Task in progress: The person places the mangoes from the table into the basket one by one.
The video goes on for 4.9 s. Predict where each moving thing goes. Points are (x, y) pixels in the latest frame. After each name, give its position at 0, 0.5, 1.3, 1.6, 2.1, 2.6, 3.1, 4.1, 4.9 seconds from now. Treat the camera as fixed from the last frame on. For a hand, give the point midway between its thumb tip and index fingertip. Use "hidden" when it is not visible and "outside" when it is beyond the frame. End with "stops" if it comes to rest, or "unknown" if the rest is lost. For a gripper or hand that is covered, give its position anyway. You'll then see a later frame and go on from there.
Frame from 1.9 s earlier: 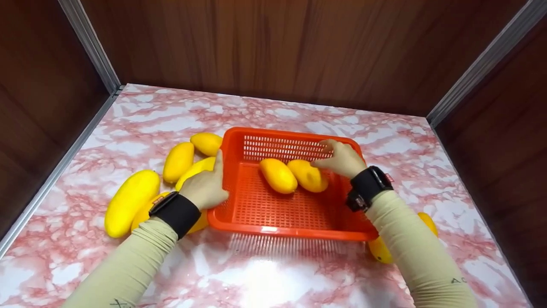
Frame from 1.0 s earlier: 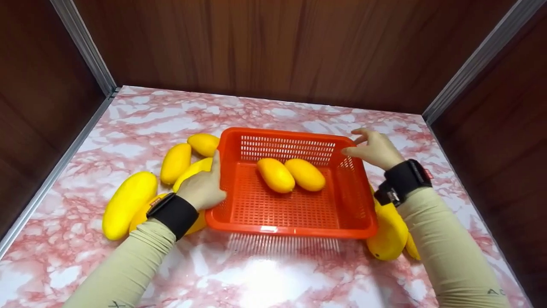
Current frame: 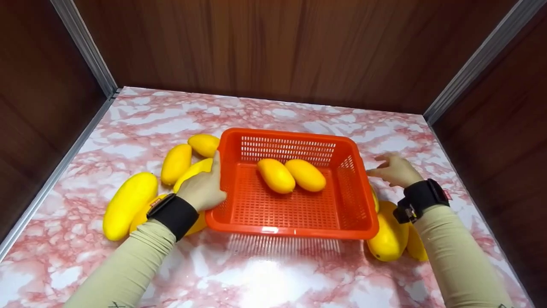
large yellow mango: (374, 201) (374, 201) (374, 200) (375, 198) (374, 191) (374, 183) (376, 178) (381, 164) (375, 151)
right hand: (373, 163) (366, 177) (362, 179) (362, 177) (366, 175) (370, 169) (375, 163) (382, 145) (377, 131)

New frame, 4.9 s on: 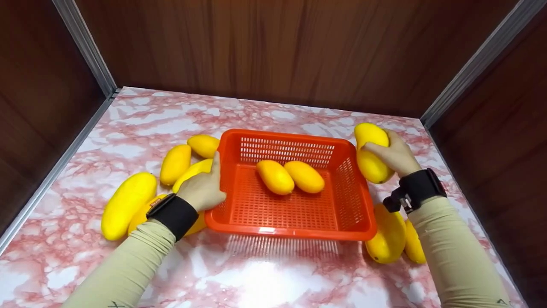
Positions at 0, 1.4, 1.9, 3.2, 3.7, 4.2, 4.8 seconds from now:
large yellow mango: (373, 153) (327, 160) (326, 167) (323, 172) (320, 176) (319, 179) (318, 181)
right hand: (375, 134) (328, 142) (325, 150) (319, 160) (317, 164) stops

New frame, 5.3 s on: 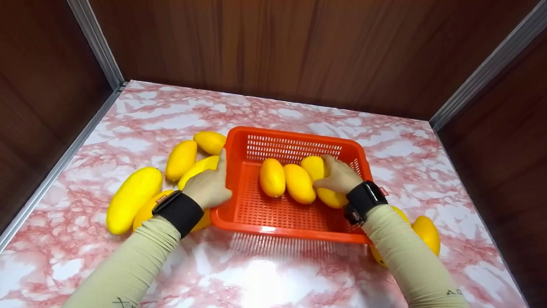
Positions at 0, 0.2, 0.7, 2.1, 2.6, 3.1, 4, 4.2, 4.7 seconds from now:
right hand: (322, 166) (322, 166) (326, 166) (338, 160) (347, 155) (364, 156) (385, 178) (388, 184) (391, 199)

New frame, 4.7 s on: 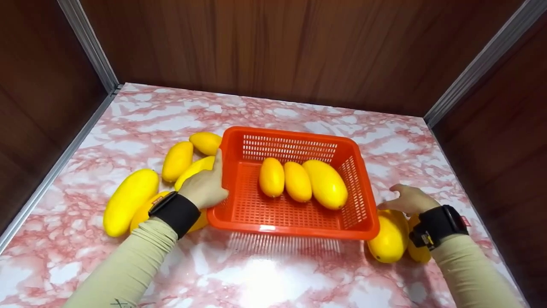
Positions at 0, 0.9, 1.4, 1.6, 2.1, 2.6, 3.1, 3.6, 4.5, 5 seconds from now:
large yellow mango: (388, 234) (388, 236) (382, 230) (381, 227) (382, 218) (388, 205) (394, 194) (395, 186) (375, 178) (358, 175)
right hand: (387, 196) (381, 203) (376, 199) (375, 197) (378, 187) (387, 175) (394, 162) (397, 152) (380, 142) (366, 140)

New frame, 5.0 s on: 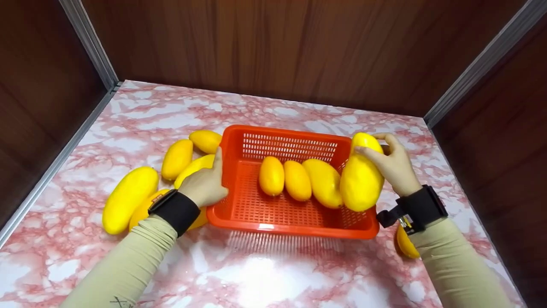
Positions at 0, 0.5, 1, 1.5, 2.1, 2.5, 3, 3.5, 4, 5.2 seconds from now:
large yellow mango: (362, 173) (345, 171) (330, 177) (321, 184) (314, 195) (309, 200) (305, 203) (302, 206) (302, 207) (301, 212)
right hand: (367, 140) (351, 139) (335, 147) (321, 156) (304, 172) (296, 182) (290, 191) (287, 196) (288, 196) (292, 202)

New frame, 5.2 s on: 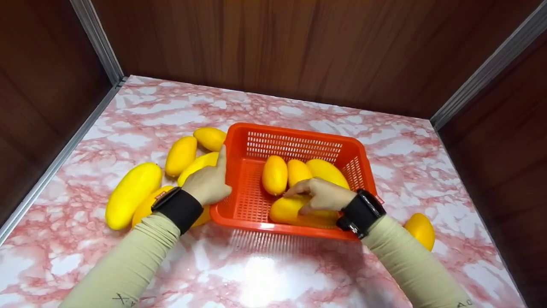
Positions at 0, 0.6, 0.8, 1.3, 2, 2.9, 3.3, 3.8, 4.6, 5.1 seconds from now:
small orange-yellow mango: (420, 232) (420, 232) (420, 232) (420, 232) (420, 232) (420, 232) (420, 232) (420, 232) (415, 242) (415, 241)
right hand: (295, 202) (300, 201) (303, 199) (322, 184) (348, 177) (372, 186) (386, 191) (402, 206) (417, 216) (413, 221)

